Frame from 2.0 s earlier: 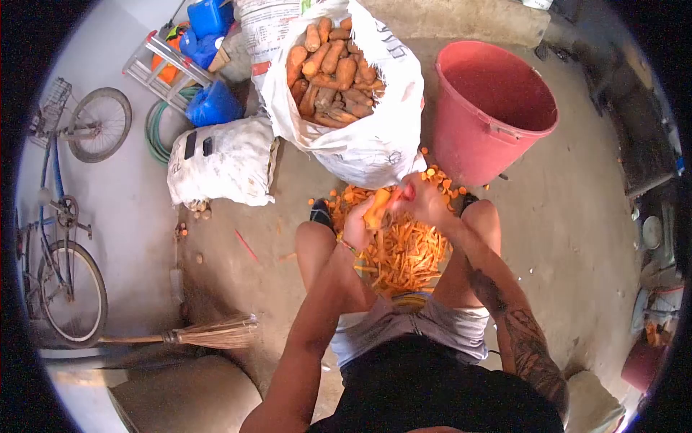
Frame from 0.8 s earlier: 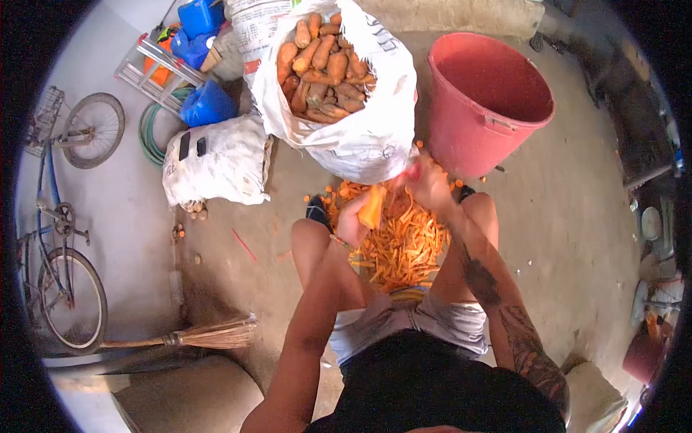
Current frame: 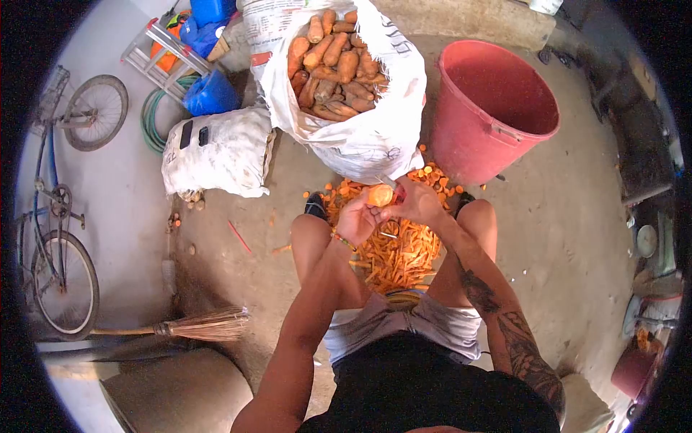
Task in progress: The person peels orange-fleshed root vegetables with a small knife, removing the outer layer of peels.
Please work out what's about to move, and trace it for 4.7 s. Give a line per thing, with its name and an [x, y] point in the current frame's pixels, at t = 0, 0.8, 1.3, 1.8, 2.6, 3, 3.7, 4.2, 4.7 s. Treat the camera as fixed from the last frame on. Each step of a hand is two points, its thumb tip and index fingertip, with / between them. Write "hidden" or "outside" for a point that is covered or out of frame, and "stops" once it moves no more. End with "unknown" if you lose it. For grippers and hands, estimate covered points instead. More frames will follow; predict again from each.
stubby orange carrot: hidden hidden hidden hidden hidden [376, 82] [380, 193] [381, 199] [379, 189]
small red-handled knife: [393, 186] [393, 198] [407, 181] hidden hidden [451, 146] [394, 188] [391, 192] [394, 199]
red vegetable peeler: [391, 224] [403, 219] [410, 216] [441, 176] [455, 169] [430, 184] [393, 230] [397, 236] [402, 236]
left hand: [363, 189]/[383, 187] [361, 189]/[377, 186] [372, 191]/[383, 197] [410, 84]/[391, 66] [393, 81]/[382, 77] [379, 78]/[367, 75] [374, 209]/[373, 179] [375, 218]/[374, 186] [373, 206]/[369, 181]
right hand: [382, 213]/[400, 193] [379, 207]/[398, 201] [395, 191]/[402, 186] [443, 143]/[448, 160] [468, 144]/[463, 158] [453, 149]/[448, 158] [389, 209]/[392, 197] [382, 217]/[385, 199] [385, 212]/[401, 205]

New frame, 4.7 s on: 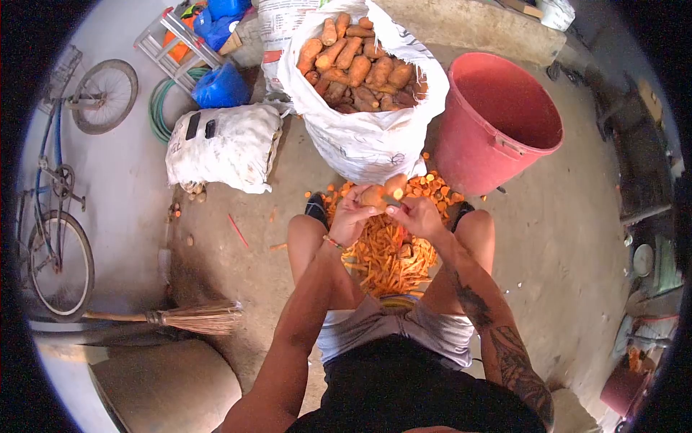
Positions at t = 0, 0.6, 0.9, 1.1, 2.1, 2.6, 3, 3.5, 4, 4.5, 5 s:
stubby orange carrot: [382, 193] [374, 201] [378, 199] [380, 201] [375, 200] [375, 200] [371, 197] [369, 193] stops
small red-handled knife: [396, 204] [399, 192] [396, 192] [396, 193] [411, 174] [414, 174] [434, 166] [433, 168] [429, 170] [420, 177] [420, 175]
red vegetable peeler: [401, 240] [392, 235] [395, 235] [396, 236] [391, 200] [394, 192] [413, 175] [411, 176] [408, 178] [393, 190] [394, 188]
left hand: [374, 209]/[372, 184] [364, 198]/[374, 187] [372, 209]/[380, 189] [374, 216]/[381, 191] [374, 211]/[376, 185] [372, 211]/[376, 184] [369, 212]/[373, 185] [368, 210]/[370, 185] [360, 205]/[368, 183] stops
right hand: [385, 216]/[402, 210] [386, 213]/[401, 202] [386, 208]/[399, 205] [388, 213]/[392, 206] [398, 193]/[409, 187] [402, 190]/[408, 185] [415, 172]/[418, 168] [418, 172]/[420, 168] [416, 173]/[424, 177] [410, 181]/[413, 178] [408, 180]/[413, 178]

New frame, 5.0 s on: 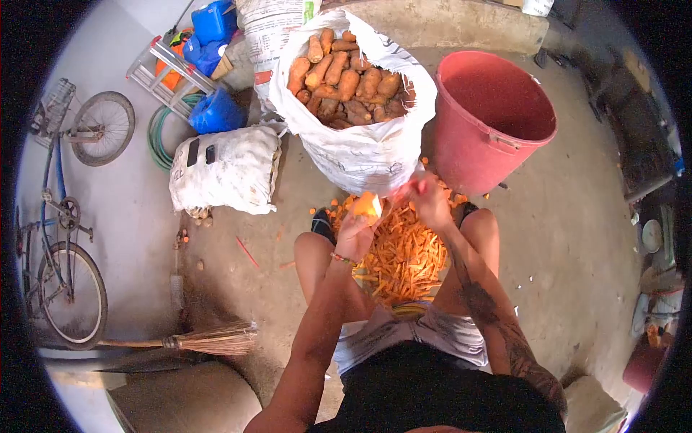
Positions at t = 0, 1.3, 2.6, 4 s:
stubby orange carrot: [367, 206] [375, 208] [380, 210] [385, 222]
small red-handled knife: [418, 182] [393, 206] [394, 204] [390, 231]
red vegetable peeler: [394, 197] [395, 239] [393, 242] [412, 258]
left hand: [362, 214]/[370, 196] [379, 217]/[373, 201] [374, 220]/[376, 198] [393, 235]/[387, 212]
right hand: [407, 188]/[412, 186] [387, 222]/[404, 213] [383, 220]/[395, 216] [387, 238]/[403, 230]

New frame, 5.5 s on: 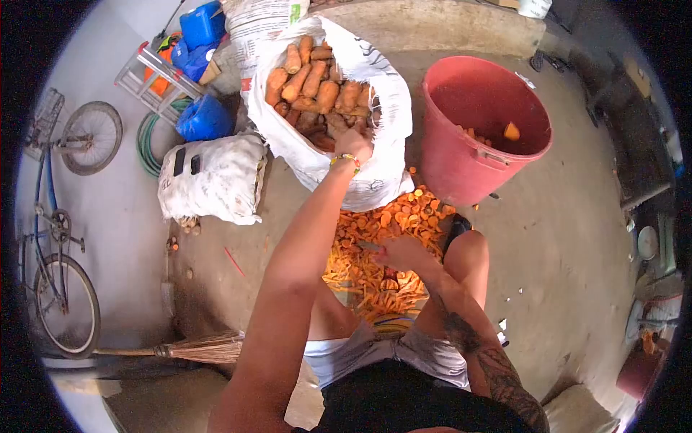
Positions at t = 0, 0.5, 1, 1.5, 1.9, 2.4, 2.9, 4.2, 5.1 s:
tapered orange carrot: hidden [336, 125] [353, 239] [352, 245] [351, 253] [350, 248] stops
small red-handled knife: [372, 247] [374, 227] [373, 228] [370, 234] [422, 185] [396, 210] [384, 221] [386, 220] [412, 195]
red vegetable peeler: [389, 276] [389, 265] [369, 265] [379, 272] [403, 198] [376, 224] [367, 238] [368, 236] [393, 204]
left hand: [371, 131]/[364, 133] [316, 125]/[323, 125] [343, 248]/[346, 224] [343, 244]/[351, 232] [341, 240]/[359, 240] [341, 233]/[359, 232] [342, 234]/[359, 230] [342, 234]/[357, 230] [339, 232]/[352, 232]
right hand: [375, 261]/[389, 256] [374, 235]/[386, 234] [365, 249]/[367, 237] [369, 237]/[371, 239] [401, 200]/[412, 191] [385, 220]/[391, 208] [378, 227]/[384, 218] [381, 217]/[383, 216] [395, 207]/[404, 209]

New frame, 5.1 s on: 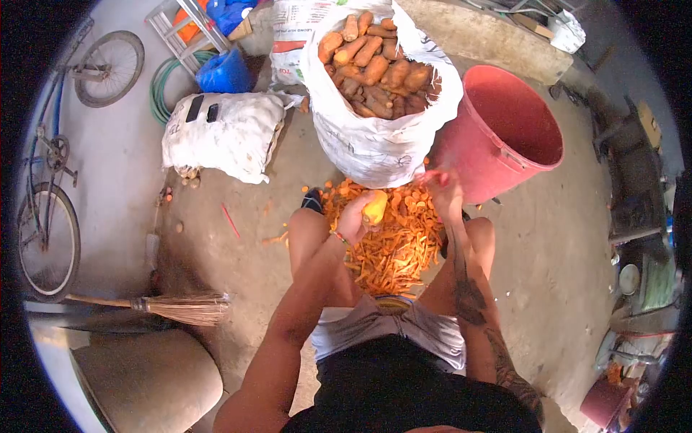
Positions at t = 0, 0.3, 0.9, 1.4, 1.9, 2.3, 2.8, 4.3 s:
tapered orange carrot: [374, 207] [376, 206] [381, 206] [377, 203] [378, 207] [380, 207] [380, 210] [393, 201]
small red-handled knife: [443, 173] [432, 181] [411, 192] [425, 187] [439, 177] [417, 190] [413, 188] [415, 198]
red vegetable peeler: [424, 178] [407, 190] [389, 210] [404, 195] [418, 184] [396, 202] [391, 210] [408, 236]
left hand: [371, 194]/[381, 196] [372, 192]/[384, 195] [378, 191]/[392, 194] [373, 188]/[389, 192] [373, 195]/[387, 195] [375, 196]/[388, 203] [376, 193]/[387, 195] [374, 193]/[390, 210]
right hand: [426, 181]/[433, 184] [414, 186]/[418, 187] [412, 192]/[419, 187] [417, 186]/[418, 185] [418, 189]/[422, 183] [416, 191]/[415, 184] [413, 192]/[417, 181] [397, 204]/[400, 197]

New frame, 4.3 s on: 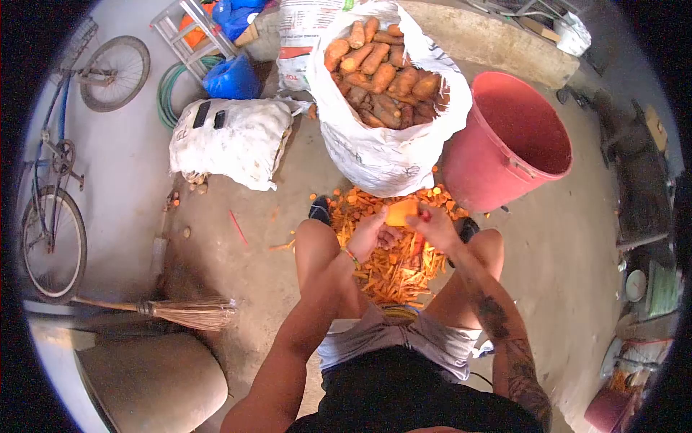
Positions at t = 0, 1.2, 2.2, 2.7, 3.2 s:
small red-handled knife: [423, 211] [421, 201] [422, 211] [375, 205] [347, 236]
red vegetable peeler: [415, 249] [428, 231] [414, 220] [372, 228] [319, 259]
left hand: [382, 206]/[398, 222] [387, 188]/[388, 196] [312, 293]/[313, 300] [287, 240]/[285, 246] [239, 203]/[238, 202]
right hand: [405, 217]/[407, 209] [418, 211]/[432, 211] [396, 213]/[406, 210] [372, 213]/[383, 216] [330, 237]/[341, 244]

